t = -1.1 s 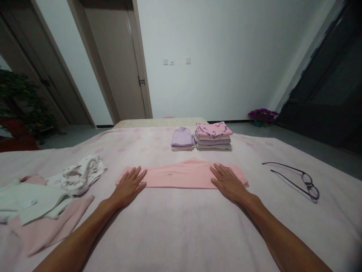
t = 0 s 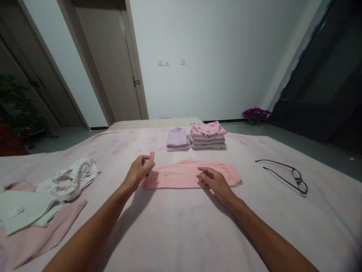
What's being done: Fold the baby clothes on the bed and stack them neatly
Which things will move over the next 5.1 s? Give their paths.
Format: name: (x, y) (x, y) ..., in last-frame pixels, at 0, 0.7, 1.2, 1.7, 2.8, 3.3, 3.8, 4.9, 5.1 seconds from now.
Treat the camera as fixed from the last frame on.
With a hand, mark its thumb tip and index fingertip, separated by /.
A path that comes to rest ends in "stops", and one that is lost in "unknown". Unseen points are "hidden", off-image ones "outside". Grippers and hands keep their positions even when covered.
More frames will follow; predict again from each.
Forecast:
pink baby pants: (182, 175) (195, 174) (205, 174) (205, 175) (197, 173) (188, 178) (182, 179) (197, 175) (199, 177)
left hand: (155, 163)/(152, 160) (184, 176)/(187, 168) (187, 182)/(190, 175) (188, 187)/(190, 179) (170, 165)/(168, 163) (174, 180)/(176, 170) (161, 178)/(160, 168) (198, 170)/(200, 169) (193, 171)/(198, 169)
right hand: (201, 174)/(198, 170) (202, 172)/(198, 165) (224, 166)/(224, 158) (229, 173)/(227, 162) (218, 166)/(223, 159) (201, 174)/(200, 162) (202, 179)/(202, 167) (200, 174)/(197, 166) (206, 173)/(204, 163)

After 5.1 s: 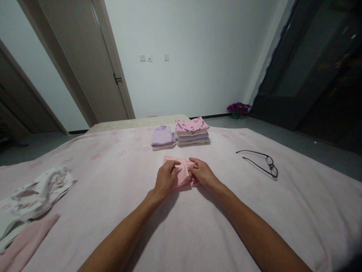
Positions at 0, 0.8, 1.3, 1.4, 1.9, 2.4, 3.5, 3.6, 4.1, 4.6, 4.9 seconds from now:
pink baby pants: (182, 173) (187, 170) (187, 169) (187, 170) (178, 167) hidden (159, 133) (159, 133) (162, 133) stops
white patterned baby pants: (38, 192) (38, 192) (38, 192) (38, 192) (38, 192) (38, 192) (38, 192) (38, 192) (38, 192) (38, 192) (41, 184)
left hand: (176, 168)/(181, 165) (186, 178)/(186, 168) (187, 181)/(186, 169) (182, 181)/(183, 170) (134, 179)/(136, 170) (135, 180)/(139, 172) (137, 180)/(141, 172) (137, 180)/(141, 172) (136, 181)/(141, 173) (107, 177)/(111, 168) (41, 198)/(45, 194)
right hand: (188, 169)/(187, 159) (196, 170)/(193, 158) (192, 169)/(199, 161) (192, 170)/(198, 164) (183, 158)/(185, 147) unknown

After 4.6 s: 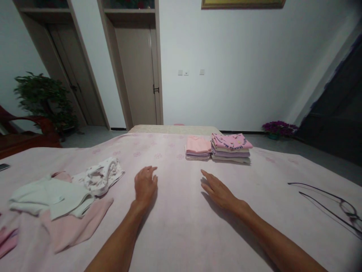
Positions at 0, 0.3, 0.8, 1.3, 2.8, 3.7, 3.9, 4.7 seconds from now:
white patterned baby pants: (101, 176) (104, 170) (138, 168) (187, 179) (193, 215) (198, 195) (198, 195) (203, 204)
left hand: (153, 177)/(156, 170) (107, 181)/(108, 179) (169, 168)/(172, 164) (155, 176)/(156, 171) unknown
right hand: (204, 185)/(201, 171) (212, 202)/(207, 190) (219, 194)/(214, 186) (230, 190)/(225, 181) (248, 227)/(244, 224) (252, 205)/(255, 192) (272, 211)/(266, 194) (253, 175)/(253, 177)

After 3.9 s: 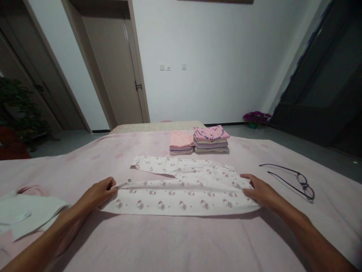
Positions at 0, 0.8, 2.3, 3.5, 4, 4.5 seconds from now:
white patterned baby pants: (181, 187) (187, 194) (186, 192) (189, 191) (189, 189) (187, 194)
left hand: (116, 190)/(114, 191) (136, 162)/(133, 164) (118, 195)/(117, 198) (142, 160)/(144, 159) (145, 157)/(146, 156) (128, 163)/(127, 161)
right hand: (244, 191)/(240, 178) (230, 162)/(230, 164) (221, 179)/(222, 171) (226, 162)/(224, 158) (232, 163)/(227, 162) (241, 167)/(236, 166)

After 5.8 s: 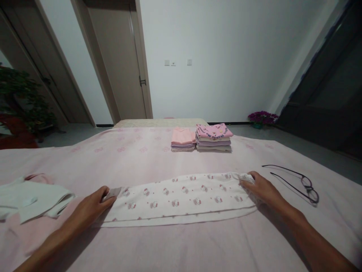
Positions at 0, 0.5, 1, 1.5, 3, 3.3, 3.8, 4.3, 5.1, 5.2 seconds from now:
white patterned baby pants: (181, 199) (179, 177) stops
left hand: (116, 196)/(108, 200) (122, 172)/(119, 165) (150, 188)/(152, 190) (149, 187)/(149, 190) (152, 193)/(152, 195) (142, 181)/(141, 185) (120, 177)/(116, 181) (114, 179)/(111, 184) (157, 201)/(160, 196) (158, 201)/(159, 199)
right hand: (240, 181)/(244, 178) (234, 165)/(236, 161) (221, 185)/(218, 188) (225, 186)/(222, 187) (242, 178)/(243, 179) (245, 176)/(247, 172) (219, 191)/(218, 193) (222, 189)/(222, 194) (218, 193)/(215, 196) (219, 194)/(216, 196)

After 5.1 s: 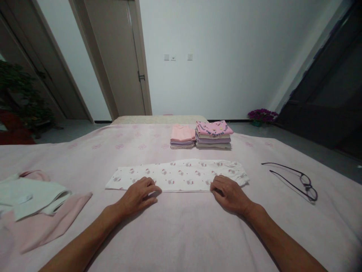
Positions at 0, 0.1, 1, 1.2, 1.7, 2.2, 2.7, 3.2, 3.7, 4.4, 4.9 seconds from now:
white patterned baby pants: (180, 176) (180, 175) (181, 177) (182, 177) (182, 176) (183, 177) (192, 181) (184, 176) (176, 176) stops
left hand: (156, 198)/(158, 193) (157, 199)/(158, 196) (183, 159)/(180, 162) (186, 156)/(179, 164) (191, 161)/(187, 160) (197, 159)/(192, 164) (195, 166)/(198, 162) (174, 182)/(177, 169) (128, 183)/(128, 171) (114, 177)/(110, 180) (112, 176)/(109, 173)
right hand: (217, 191)/(214, 194) (219, 191)/(215, 194) (195, 195)/(190, 193) (196, 194)/(190, 192) (197, 194)/(191, 193) (197, 194)/(190, 193) (207, 174)/(203, 168) (215, 173)/(218, 164) (225, 171)/(223, 166) (188, 192)/(189, 195) (186, 189)/(190, 195)

